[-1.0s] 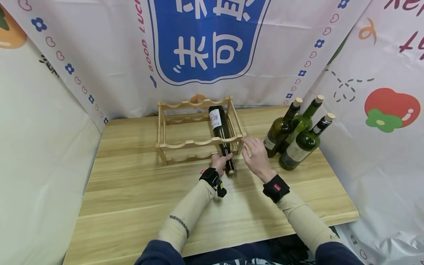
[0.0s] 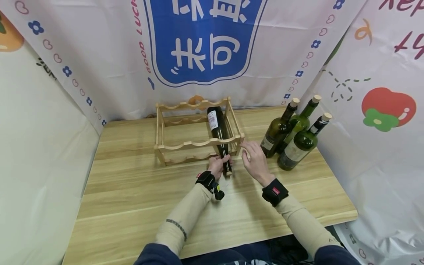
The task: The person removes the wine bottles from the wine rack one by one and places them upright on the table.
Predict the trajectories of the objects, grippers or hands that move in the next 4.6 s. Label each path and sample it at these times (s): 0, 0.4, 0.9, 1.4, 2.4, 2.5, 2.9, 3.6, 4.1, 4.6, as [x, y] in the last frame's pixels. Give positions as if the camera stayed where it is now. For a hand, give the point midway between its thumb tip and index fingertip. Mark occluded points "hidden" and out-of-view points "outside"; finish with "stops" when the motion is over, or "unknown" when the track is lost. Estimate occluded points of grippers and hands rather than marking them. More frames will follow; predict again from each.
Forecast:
slender dark green wine bottle with white label: [219, 134] [219, 135] [221, 138] [222, 144] [220, 151] [220, 151] [221, 156] [217, 162] [214, 166] [210, 172]
left hand: [224, 155] [223, 156] [221, 161] [217, 170] [211, 180] [211, 181] [209, 185] [203, 194] [198, 198] [193, 202]
right hand: [236, 148] [236, 149] [233, 149] [222, 145] [221, 147] [221, 147] [218, 151] [215, 157] [212, 160] [210, 163]

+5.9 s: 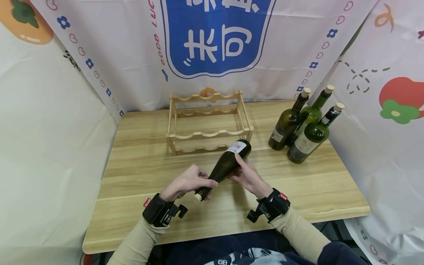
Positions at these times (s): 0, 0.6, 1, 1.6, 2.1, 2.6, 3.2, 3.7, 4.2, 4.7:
slender dark green wine bottle with white label: [228, 163] [229, 159] [228, 160] [226, 161] [225, 149] [235, 137] [238, 140] [246, 135] [263, 132] [278, 129]
left hand: [208, 188] [210, 178] [210, 176] [203, 160] [216, 157] [225, 149] [230, 148] [236, 144] [252, 141] [266, 138]
right hand: [230, 156] [235, 153] [210, 167] [207, 166] [213, 147] [228, 122] [238, 118] [245, 114] [264, 111] [280, 109]

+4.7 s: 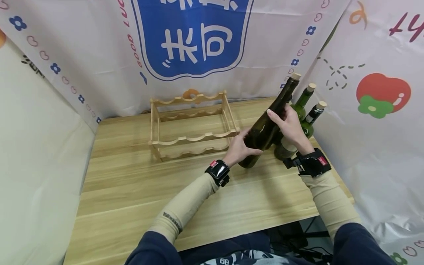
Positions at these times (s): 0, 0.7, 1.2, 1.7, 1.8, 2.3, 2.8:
slender dark green wine bottle with white label: [263, 130] [275, 131] [275, 131] [276, 135] [277, 136] [277, 138] [280, 138]
left hand: [252, 139] [264, 140] [266, 141] [267, 142] stops
right hand: [264, 110] [276, 112] [273, 114] [274, 119] [274, 120] [275, 123] [278, 123]

